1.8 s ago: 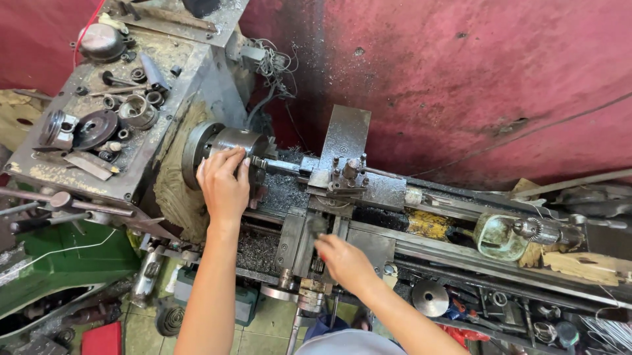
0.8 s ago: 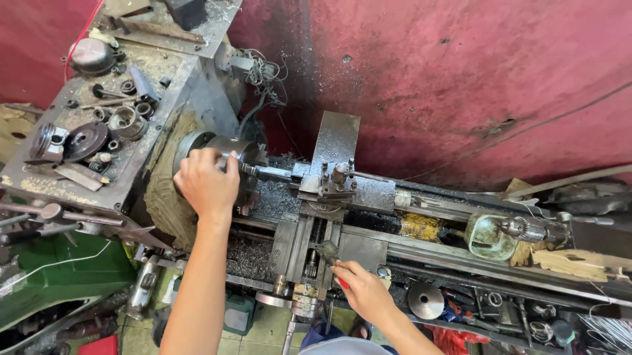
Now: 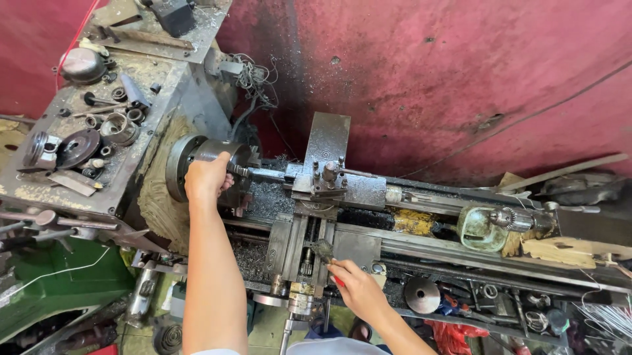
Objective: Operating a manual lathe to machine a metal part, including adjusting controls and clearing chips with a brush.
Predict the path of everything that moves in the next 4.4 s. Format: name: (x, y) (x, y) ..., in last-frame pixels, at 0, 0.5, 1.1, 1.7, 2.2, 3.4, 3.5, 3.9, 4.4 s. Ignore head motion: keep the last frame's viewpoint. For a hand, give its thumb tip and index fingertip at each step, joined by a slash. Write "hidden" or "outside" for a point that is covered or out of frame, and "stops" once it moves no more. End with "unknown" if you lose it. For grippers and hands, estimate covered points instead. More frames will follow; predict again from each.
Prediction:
red-handled chip brush: (331, 266) (331, 264) (333, 257) (332, 257) (332, 251) (333, 253) (333, 252) (329, 251) (330, 248)
left hand: (225, 160)/(232, 181) (224, 158)/(233, 183) (224, 216)/(241, 215) (223, 212)/(237, 208) (241, 220)/(237, 208) (192, 193)/(211, 202) (187, 198)/(204, 206) (233, 213)/(242, 210) (240, 210)/(244, 203)
right hand: (334, 281)/(329, 267) (336, 278)/(330, 266) (337, 273)/(331, 260) (337, 273)/(331, 261) (335, 267)/(329, 255) stops

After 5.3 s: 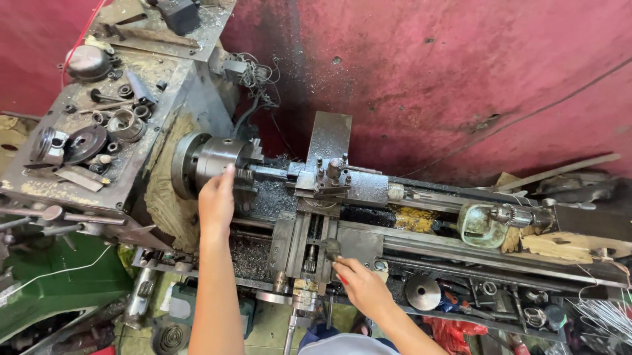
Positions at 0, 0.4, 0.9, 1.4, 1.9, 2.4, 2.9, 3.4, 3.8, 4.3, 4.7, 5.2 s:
red-handled chip brush: (337, 263) (341, 245) (332, 281) (335, 243) (340, 248) (346, 239) (344, 241) (345, 241) (348, 240) (343, 239) (325, 270) (346, 266)
left hand: (230, 167)/(232, 177) (214, 209)/(212, 205) (231, 213)/(237, 210) (236, 213)/(241, 210) (220, 208)/(225, 212) (210, 175)/(223, 177) (227, 214)/(232, 213) (242, 210)/(239, 212) (234, 215)/(231, 213) (233, 182)/(220, 182) (236, 168)/(222, 168) (236, 167)/(223, 164)
right hand: (340, 278)/(335, 264) (342, 260)/(338, 246) (337, 290)/(330, 278) (338, 256)/(332, 245) (342, 260)/(336, 248) (348, 253)/(343, 240) (346, 253)/(341, 240) (347, 253)/(342, 241) (350, 253)/(345, 240) (345, 250)/(340, 238) (336, 285)/(325, 274) (347, 270)/(340, 258)

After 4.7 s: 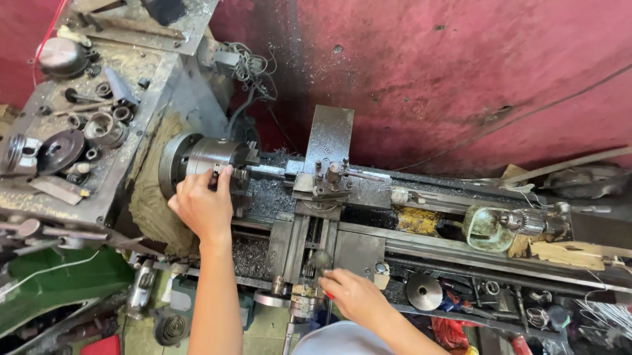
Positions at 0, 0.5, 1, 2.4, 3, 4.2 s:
red-handled chip brush: (324, 274) (346, 272) (359, 276) (389, 214) (374, 226) (313, 253)
right hand: (335, 290)/(324, 279) (346, 276)/(340, 263) (360, 285)/(353, 270) (384, 218)/(381, 208) (378, 241)/(376, 228) (316, 265)/(311, 254)

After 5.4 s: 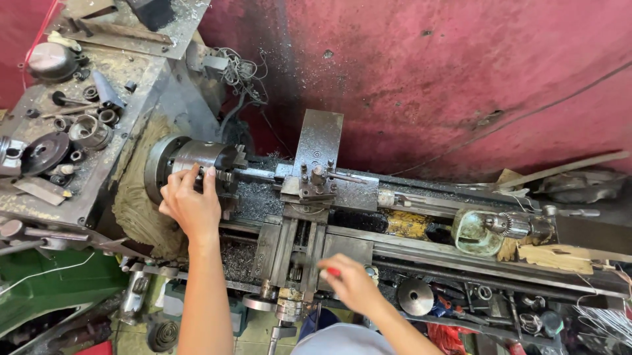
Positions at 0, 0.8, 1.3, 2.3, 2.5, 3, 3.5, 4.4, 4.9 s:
red-handled chip brush: (318, 265) (334, 276) (371, 268) (395, 257) (403, 239) (400, 215) (385, 209) (394, 230) (391, 227)
right hand: (323, 274)/(317, 266) (339, 286)/(332, 277) (370, 280)/(365, 267) (394, 264)/(390, 254) (404, 254)/(404, 238) (397, 230)/(398, 214) (386, 227)/(383, 211) (395, 246)/(392, 231) (390, 238)/(389, 224)

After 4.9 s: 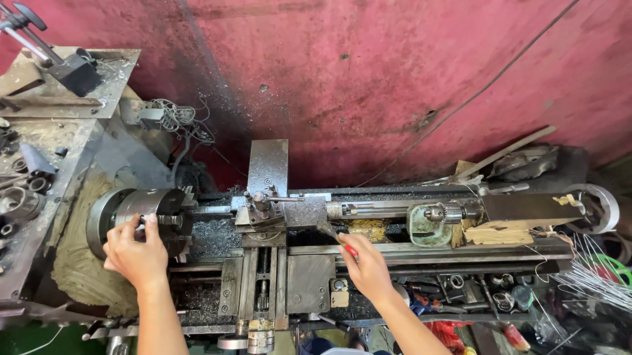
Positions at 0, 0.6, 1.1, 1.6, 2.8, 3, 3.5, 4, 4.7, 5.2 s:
red-handled chip brush: (340, 240) (321, 218) (370, 246) (436, 249) hidden hidden hidden hidden hidden hidden
left hand: (152, 220)/(139, 218) (153, 220)/(140, 219) (153, 220)/(139, 219) (148, 220)/(135, 218) (251, 351)/(232, 346) outside outside outside outside outside
right hand: (340, 251)/(338, 238) (322, 233)/(319, 222) (374, 257)/(371, 244) (433, 257)/(434, 244) (382, 239)/(382, 214) (367, 221)/(365, 199) (365, 213)/(361, 198) (364, 216)/(363, 204) (364, 214)/(365, 208) (361, 221)/(367, 221)

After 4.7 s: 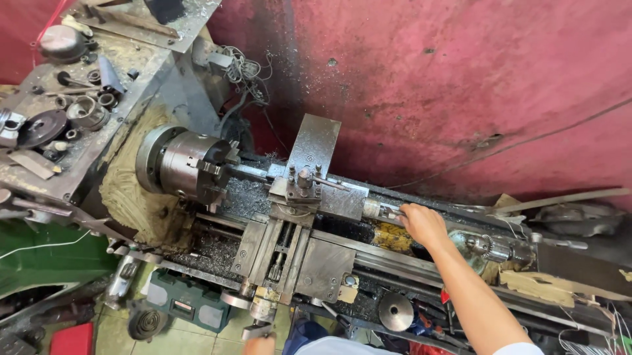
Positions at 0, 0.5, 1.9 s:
right hand: (400, 218)/(402, 213) (394, 224)/(400, 226) (391, 215)/(394, 217)

